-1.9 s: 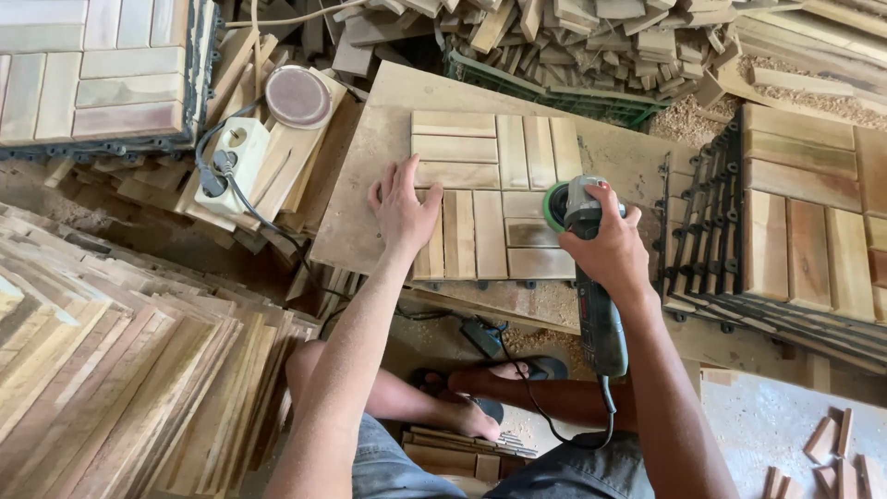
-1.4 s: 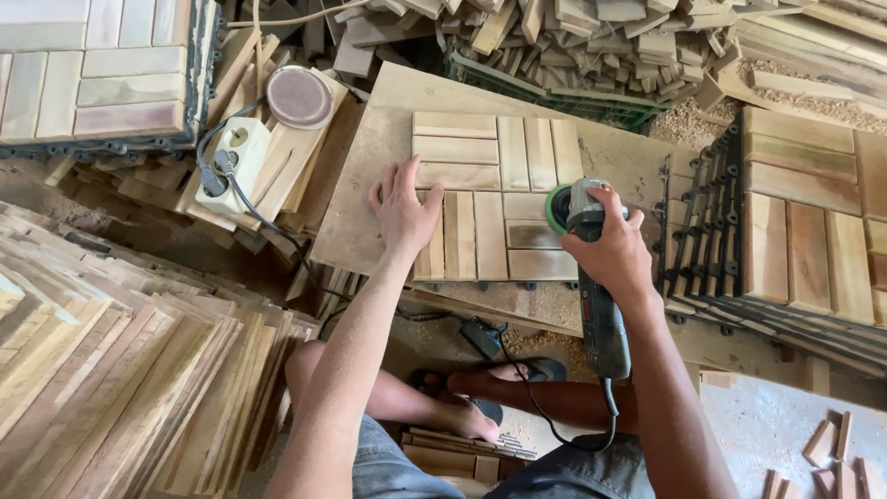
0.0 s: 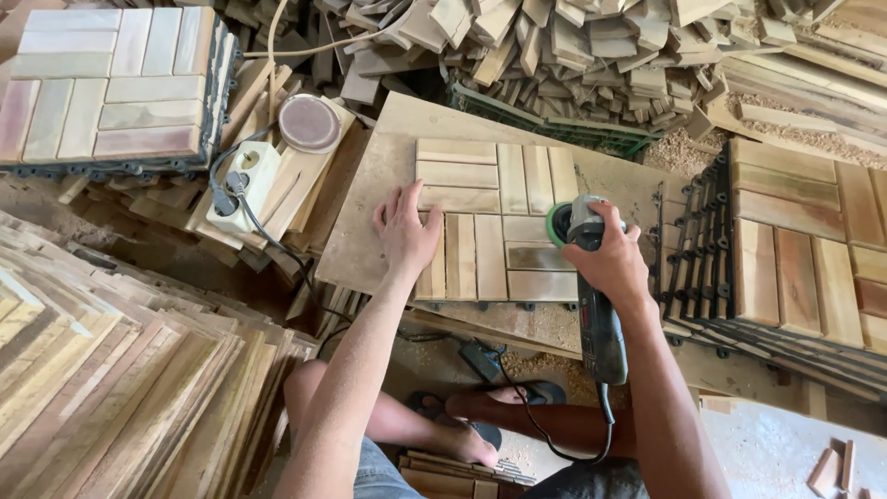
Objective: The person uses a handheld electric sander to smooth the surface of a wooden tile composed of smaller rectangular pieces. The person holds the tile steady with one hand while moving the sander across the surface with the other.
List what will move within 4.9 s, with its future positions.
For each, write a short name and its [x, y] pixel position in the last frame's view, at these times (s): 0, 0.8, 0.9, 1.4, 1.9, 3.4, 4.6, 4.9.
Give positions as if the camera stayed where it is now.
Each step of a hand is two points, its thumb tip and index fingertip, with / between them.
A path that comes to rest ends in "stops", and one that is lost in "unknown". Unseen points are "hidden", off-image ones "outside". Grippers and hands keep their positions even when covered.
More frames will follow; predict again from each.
electric sander with green disc: [595, 294] [600, 281] [601, 281] [606, 281] [564, 294] [614, 294] [612, 302] [615, 314]
right hand: [568, 252]/[592, 208] [577, 239]/[602, 197] [579, 238]/[604, 196] [587, 238]/[615, 198] [536, 252]/[555, 205] [592, 250]/[616, 209] [587, 256]/[611, 214] [590, 270]/[620, 227]

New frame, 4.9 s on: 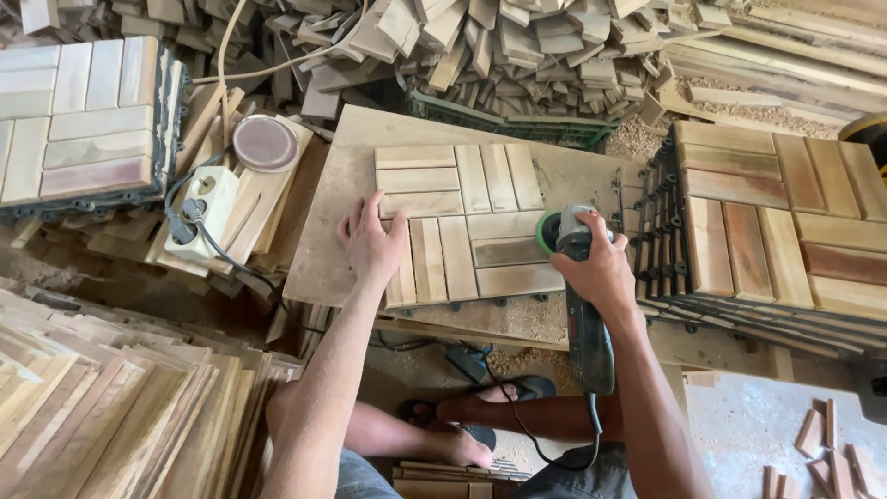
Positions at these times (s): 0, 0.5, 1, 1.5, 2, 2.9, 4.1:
electric sander with green disc: [583, 302] [553, 325] [524, 329] [583, 321] [565, 331] [590, 361] [575, 367]
right hand: [555, 261]/[579, 217] [518, 285]/[536, 235] [485, 291]/[494, 240] [551, 278]/[568, 232] [531, 291]/[549, 243] [550, 317]/[569, 267] [536, 324]/[551, 275]

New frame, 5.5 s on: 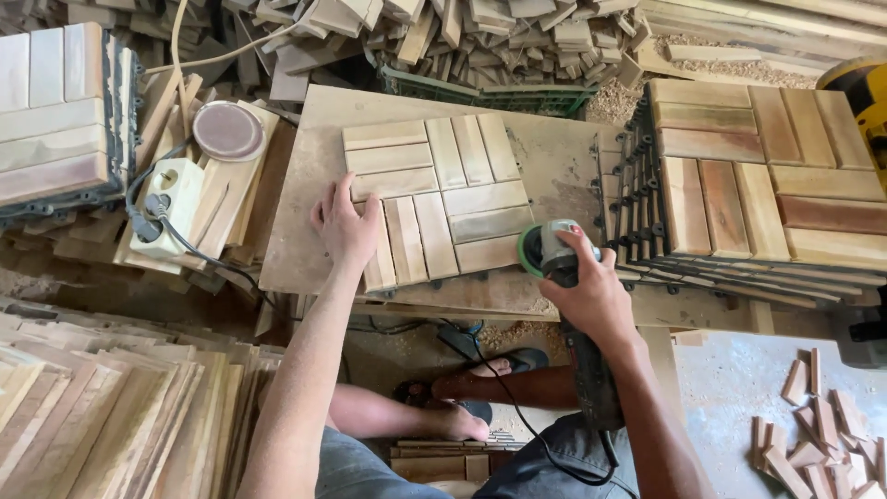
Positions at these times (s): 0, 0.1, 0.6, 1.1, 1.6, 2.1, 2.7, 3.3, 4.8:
electric sander with green disc: [581, 330] [581, 325] [518, 340] [561, 327] [586, 315] [553, 325] [561, 322] [583, 302] [525, 294]
right hand: [543, 287]/[560, 236] [545, 282]/[565, 234] [472, 302]/[479, 247] [523, 286]/[535, 234] [550, 273]/[572, 225] [514, 286]/[526, 234] [523, 284]/[532, 231] [550, 260]/[570, 213] [489, 255]/[497, 206]

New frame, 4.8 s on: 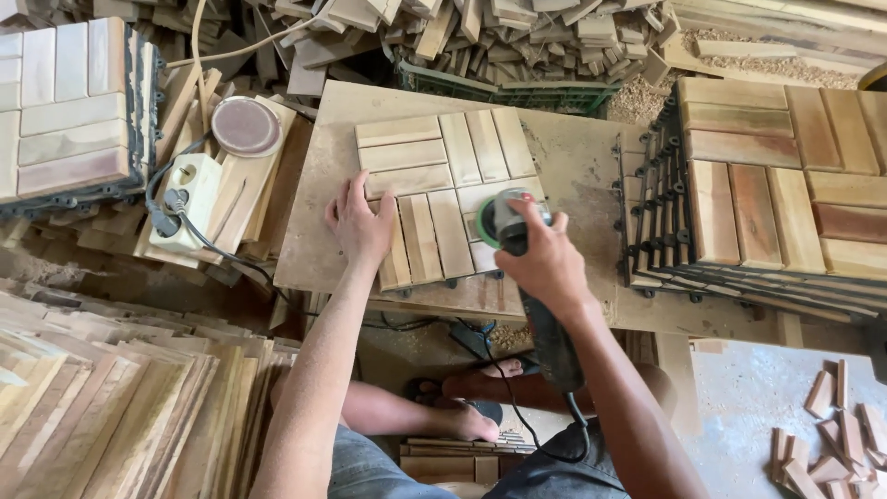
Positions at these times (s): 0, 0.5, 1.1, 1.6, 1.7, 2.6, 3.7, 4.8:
electric sander with green disc: [538, 299] [561, 282] [518, 269] [556, 258] [565, 254] [542, 256] [603, 252] [557, 318]
square wooden slat tile: [453, 190] [453, 191] [452, 191] [454, 190] [454, 190] [453, 190] [449, 189] [428, 209]
left hand: [392, 198]/[368, 174] [389, 195]/[366, 174] [392, 194]/[369, 174] [390, 196]/[368, 174] [389, 195]/[368, 172] [391, 194]/[369, 172] [428, 207]/[412, 176] [468, 314]/[431, 251]
right hand: [502, 259]/[511, 209] [528, 241]/[541, 191] [481, 230]/[492, 180] [519, 217]/[536, 168] [533, 213]/[552, 164] [508, 213]/[519, 165] [574, 212]/[597, 164] [509, 285]/[514, 227]

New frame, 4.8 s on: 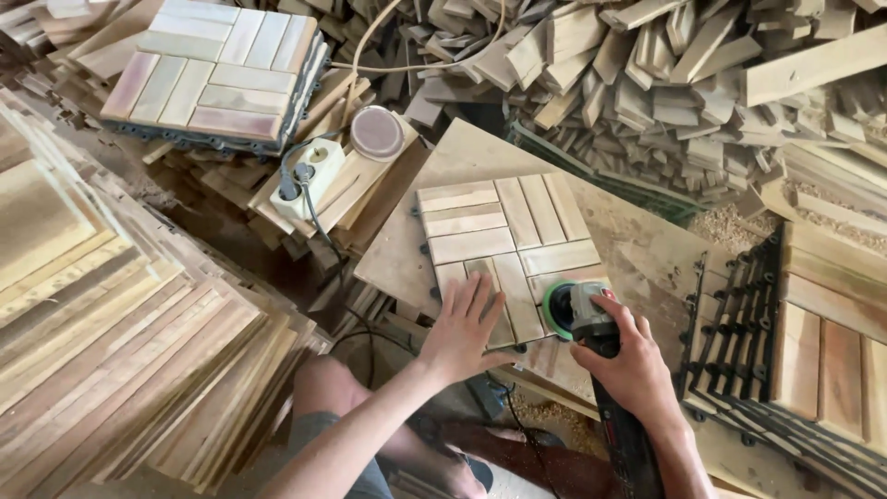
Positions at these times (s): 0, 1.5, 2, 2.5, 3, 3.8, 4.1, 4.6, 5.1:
electric sander with green disc: [614, 399] [621, 395] [572, 380] [631, 384] [569, 387] [626, 397] [579, 394] [615, 394] [556, 385]
square wooden slat tile: [516, 254] [518, 235] stops
left hand: [520, 364]/[504, 292] [486, 250]/[464, 213] [479, 246]/[459, 214] stops
right hand: [576, 350]/[595, 299] [592, 342]/[625, 299] [539, 329]/[561, 283] [605, 331]/[636, 289] [535, 335]/[562, 288] [598, 342]/[633, 302] [546, 343]/[576, 299] [587, 341]/[618, 301] [525, 338]/[548, 287]

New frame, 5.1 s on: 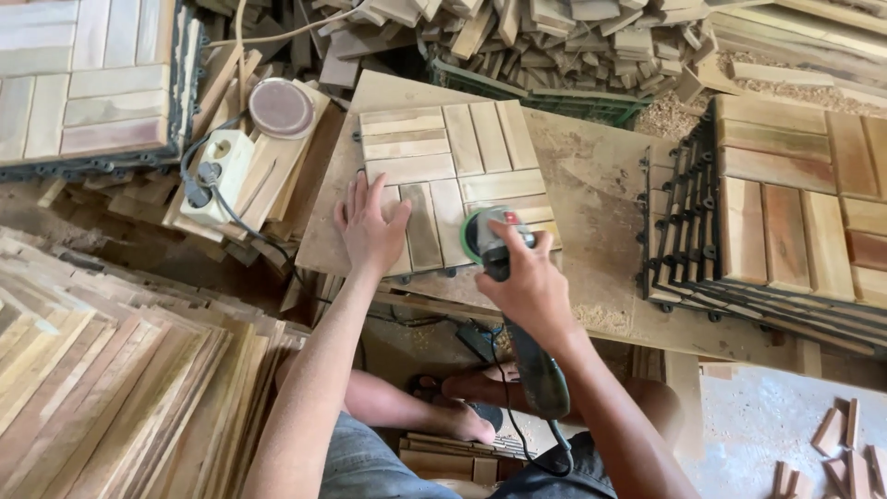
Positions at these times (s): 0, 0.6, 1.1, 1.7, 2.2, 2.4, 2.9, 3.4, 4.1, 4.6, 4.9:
electric sander with green disc: [521, 322] [591, 306] [523, 316] [594, 299] [517, 303] [541, 296] [579, 283] [537, 283] [568, 270] [562, 263] [517, 270]
right hand: [481, 284]/[492, 227] [560, 261]/[581, 213] [479, 276]/[489, 222] [561, 256]/[583, 208] [477, 264]/[487, 210] [500, 258]/[510, 206] [546, 239]/[569, 190] [494, 242]/[513, 191] [533, 229]/[553, 181] [529, 223]/[549, 175] [477, 228]/[487, 178]

